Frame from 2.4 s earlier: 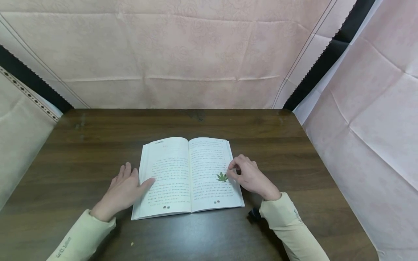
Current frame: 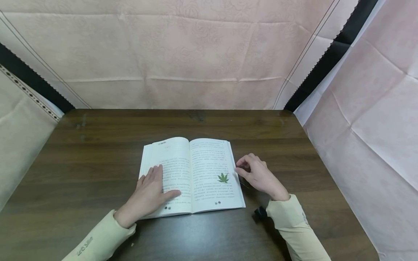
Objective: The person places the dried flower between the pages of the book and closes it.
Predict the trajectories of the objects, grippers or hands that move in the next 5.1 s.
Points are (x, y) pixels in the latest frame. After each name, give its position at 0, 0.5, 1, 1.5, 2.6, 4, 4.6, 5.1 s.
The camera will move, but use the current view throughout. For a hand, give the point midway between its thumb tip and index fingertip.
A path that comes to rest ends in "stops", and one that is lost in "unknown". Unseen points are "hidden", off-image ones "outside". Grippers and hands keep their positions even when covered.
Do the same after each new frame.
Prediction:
thin-stemmed dried flower: hidden hidden (250, 188) (250, 188) (252, 188) (254, 183) (233, 181) (221, 179)
left hand: (169, 178) (170, 177) (176, 168) (169, 162) (193, 201) (180, 191) (151, 177) (147, 177)
right hand: (235, 169) (235, 169) (239, 168) (243, 169) (260, 190) (260, 188) (236, 186) (227, 187)

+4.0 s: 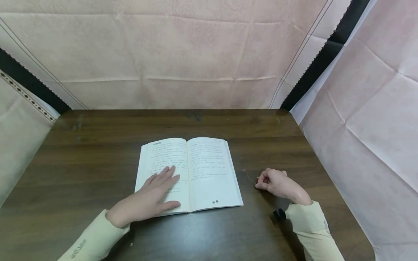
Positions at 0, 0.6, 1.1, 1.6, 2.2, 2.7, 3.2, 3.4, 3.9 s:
thin-stemmed dried flower: (251, 181) (230, 180) (219, 178) stops
left hand: (178, 190) (149, 177) (145, 177) (145, 176) (148, 176) (152, 168) (148, 167) (146, 164) unknown
right hand: (257, 186) (234, 185) (225, 185) (226, 181) (227, 170) stops

